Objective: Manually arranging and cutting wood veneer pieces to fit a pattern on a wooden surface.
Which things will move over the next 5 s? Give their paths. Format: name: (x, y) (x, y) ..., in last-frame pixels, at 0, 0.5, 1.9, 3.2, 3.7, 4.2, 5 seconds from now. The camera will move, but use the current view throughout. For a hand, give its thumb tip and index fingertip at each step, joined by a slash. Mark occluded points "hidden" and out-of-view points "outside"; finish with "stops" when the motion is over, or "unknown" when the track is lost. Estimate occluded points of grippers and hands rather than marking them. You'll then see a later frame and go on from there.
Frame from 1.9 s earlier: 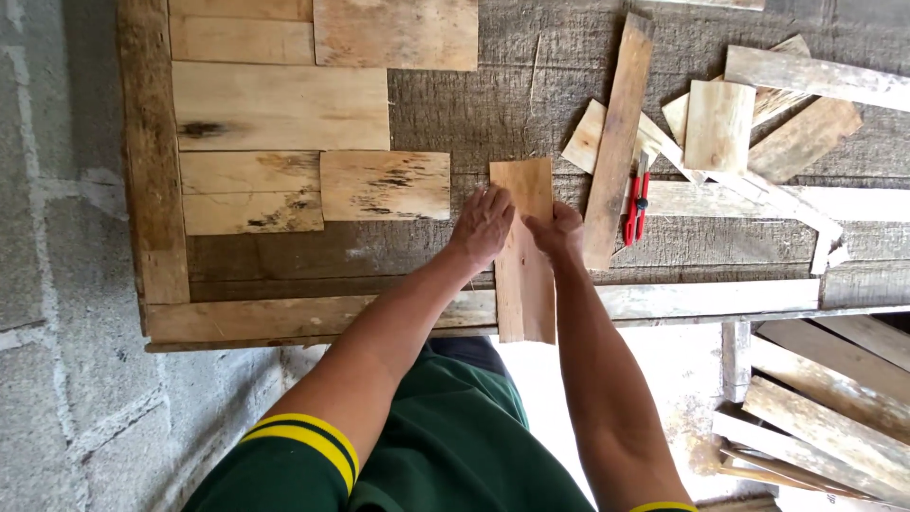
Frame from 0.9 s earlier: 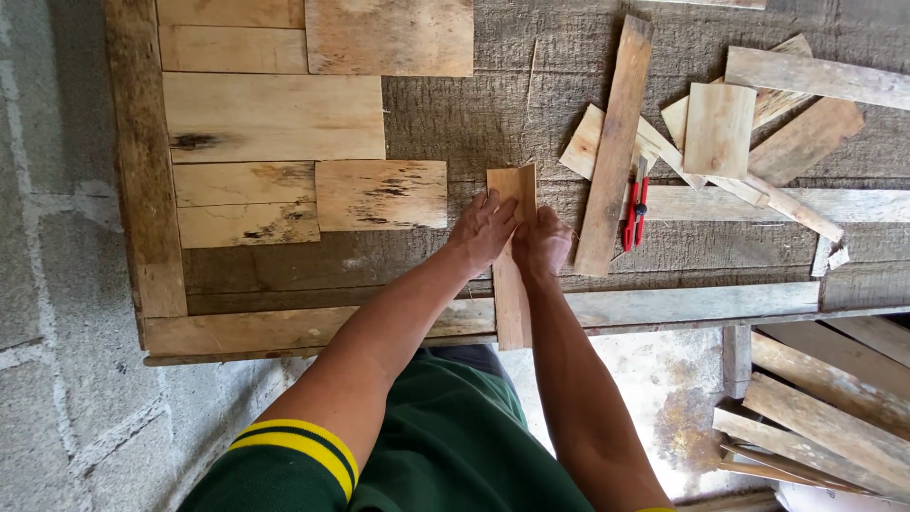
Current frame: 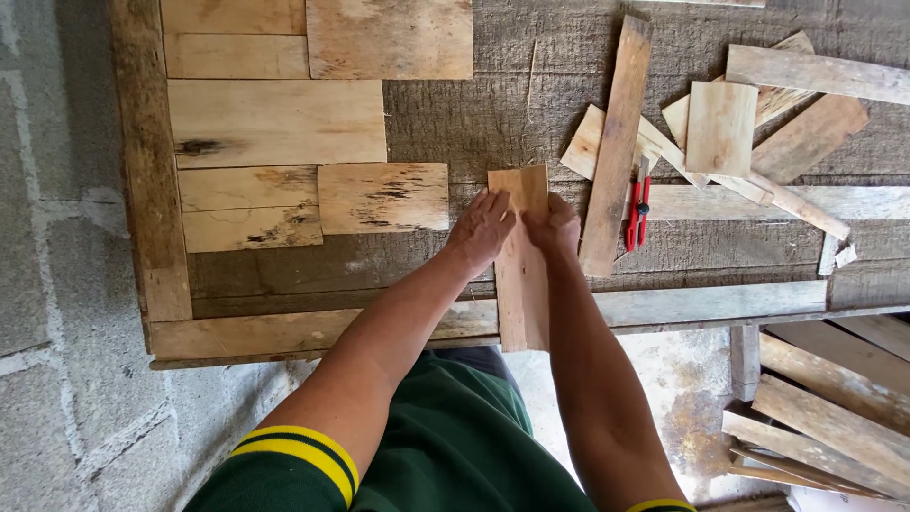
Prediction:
left hand: (492, 228)/(506, 213) (488, 230)/(509, 199) (500, 234)/(512, 211) (495, 242)/(529, 220) (502, 245)/(533, 227) (496, 243)/(533, 225) (484, 255)/(478, 251)
right hand: (531, 214)/(536, 206) (522, 201)/(528, 207) (526, 193)/(532, 207) (548, 240)/(549, 236) (549, 239)/(547, 241) (523, 309)/(560, 281) (550, 363)/(570, 366)

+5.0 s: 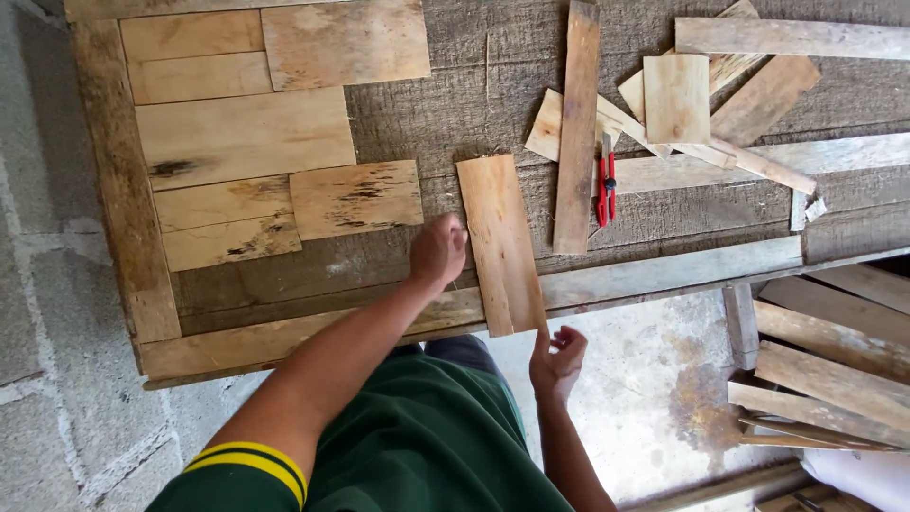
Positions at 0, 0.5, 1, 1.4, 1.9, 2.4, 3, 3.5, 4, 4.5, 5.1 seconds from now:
wide orange-tan veneer sheet: (500, 246) (515, 248) (512, 240) (507, 231) (513, 217) (523, 212) (516, 208) (501, 205) (508, 195) (513, 180) (495, 174)
left hand: (462, 235)/(456, 233) (496, 265)/(478, 251) (516, 295)/(501, 267) (508, 291)/(504, 265) (502, 288)/(506, 257) (506, 286)/(497, 255) (503, 291)/(505, 275) (496, 286)/(497, 267) (489, 271)/(493, 261) (486, 275)/(492, 266) (473, 268)/(476, 257)
right hand: (543, 329)/(563, 329) (555, 327)/(550, 333) (542, 307)/(532, 313) (534, 305)/(522, 306) (544, 306)/(521, 306) (538, 284)/(523, 290) (535, 278)/(506, 266) (528, 269)/(500, 259) (526, 266)/(515, 268) (501, 275)/(517, 256) (494, 263)/(515, 257)

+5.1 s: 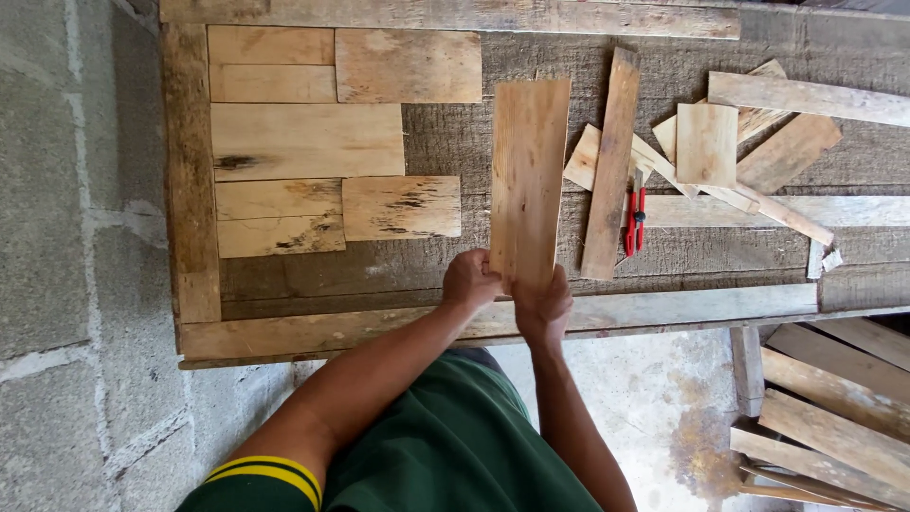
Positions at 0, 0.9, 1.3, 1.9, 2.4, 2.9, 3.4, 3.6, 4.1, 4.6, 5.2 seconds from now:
wide orange-tan veneer sheet: (528, 188) (498, 163) (425, 213) (341, 283) (321, 284) stops
left hand: (495, 276)/(498, 265) (493, 261)/(495, 248) (364, 248)/(362, 240) (242, 317)/(239, 316) (229, 318)/(225, 314) (232, 318)/(224, 316) (232, 316)/(226, 314) (232, 314)/(225, 314) (228, 317)/(224, 315) (230, 316)/(227, 316) (222, 308)/(221, 312)
right hand: (517, 273)/(537, 269) (527, 274)/(527, 253) (511, 258)/(515, 255) (433, 268)/(440, 261) (407, 266)/(418, 262) (409, 265)/(418, 263) (410, 266)/(419, 268) (410, 269)/(419, 270) (412, 271)/(420, 271) (410, 272)/(418, 272) (424, 264)/(430, 269)

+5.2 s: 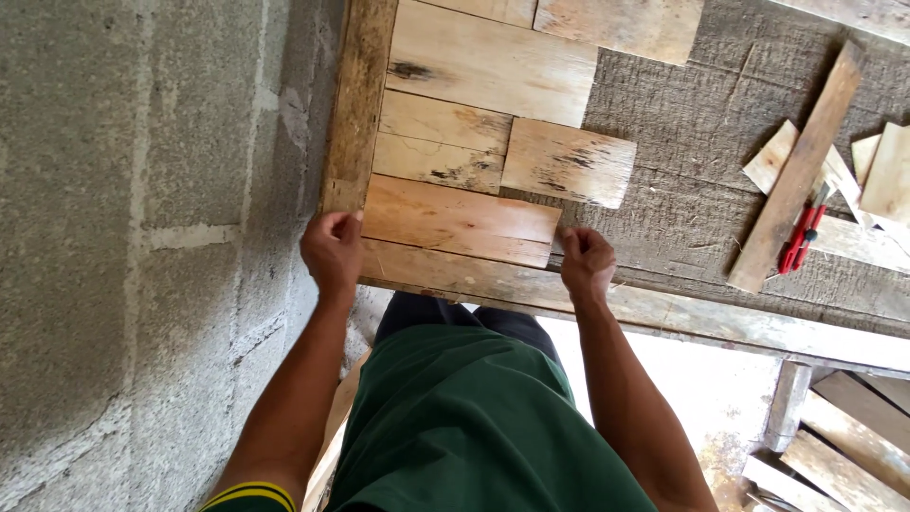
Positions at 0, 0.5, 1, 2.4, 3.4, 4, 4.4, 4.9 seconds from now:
wide orange-tan veneer sheet: (459, 222) (449, 220) (446, 217) (404, 214) stops
narrow pale veneer strip: (847, 185) (847, 185) (847, 185) (847, 185) (847, 185) (855, 193) (880, 187) (701, 228)
long brown wooden slat: (798, 168) (798, 168) (798, 168) (798, 168) (798, 168) (781, 182) (759, 164) (767, 152)
pale squarish veneer piece: (890, 174) (890, 174) (890, 174) (890, 174) (890, 174) (906, 183) (888, 177) (872, 180)
left hand: (362, 219)/(356, 222) (499, 197)/(501, 154) (505, 198)/(505, 153) (588, 309)/(602, 275) (682, 335)/(696, 284) (685, 308)/(693, 268) (700, 322)/(713, 265) (652, 201)/(640, 185)
right hand: (566, 232)/(567, 238) (605, 190)/(629, 182) (594, 194)/(619, 184) (731, 294)/(744, 287) (834, 211)/(853, 192) (862, 226)/(889, 214) (881, 231)/(908, 214) (732, 250)/(739, 225)

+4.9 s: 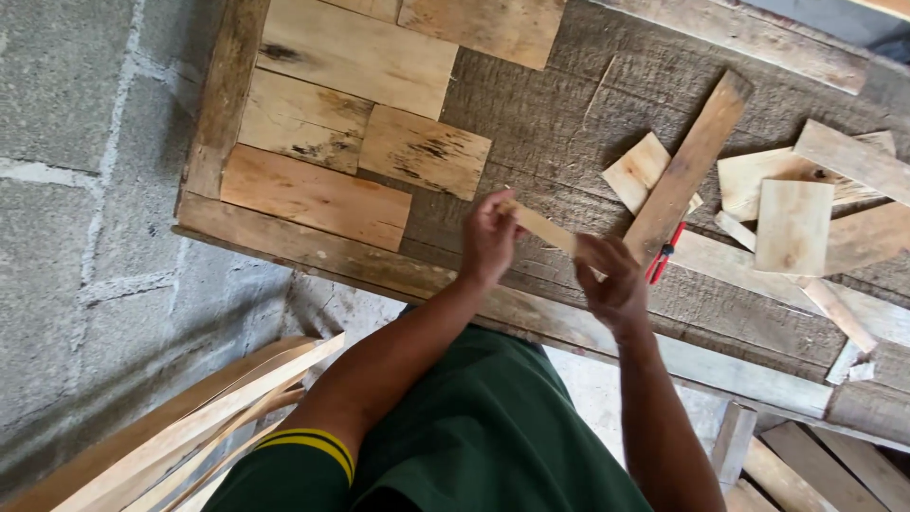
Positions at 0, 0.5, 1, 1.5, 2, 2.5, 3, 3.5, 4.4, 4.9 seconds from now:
narrow pale veneer strip: (552, 233) (421, 171) (411, 171) (411, 172) (409, 171) (422, 171) (404, 179) (410, 179) (573, 174) (574, 178)
left hand: (517, 206)/(514, 191) (365, 154)/(362, 154) (363, 139)/(362, 135) (361, 140)/(361, 135) (363, 139)/(362, 135) (335, 169)/(324, 154) (358, 203)/(341, 174) (359, 207)/(349, 169) (526, 237)/(532, 223) (545, 242)/(567, 204)
right hand: (581, 260)/(584, 234) (484, 184)/(489, 183) (478, 180)/(476, 174) (478, 184)/(478, 176) (477, 182)/(478, 177) (481, 193)/(483, 193) (467, 194)/(469, 194) (474, 195)/(477, 195) (642, 252)/(643, 254) (666, 255)/(690, 242)

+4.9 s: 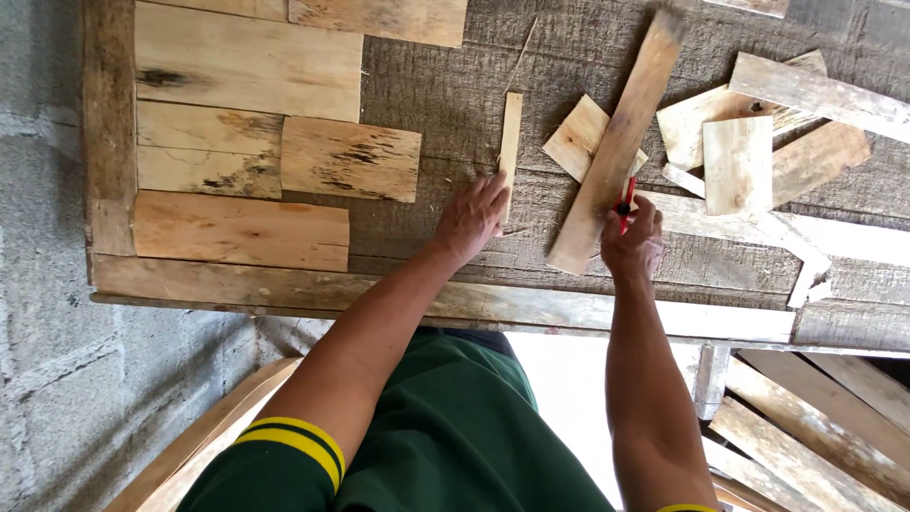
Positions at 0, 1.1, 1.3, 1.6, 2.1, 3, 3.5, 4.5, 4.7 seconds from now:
red utility knife: (626, 208) (525, 128) (525, 125) (529, 125) (526, 129) (525, 129) (523, 128) (525, 142) (526, 146)
left hand: (493, 227)/(506, 184) (486, 208)/(505, 178) (490, 215)/(507, 172) (489, 208)/(504, 180) (492, 220)/(503, 175) (497, 222)/(505, 174) (490, 210)/(503, 181) stops
right hand: (616, 217)/(636, 199) (518, 174)/(535, 106) (506, 180)/(534, 108) (502, 179)/(535, 108) (516, 175)/(534, 115) (510, 175)/(535, 114) (505, 173)/(537, 116) (508, 179)/(535, 130) (514, 183)/(537, 135)

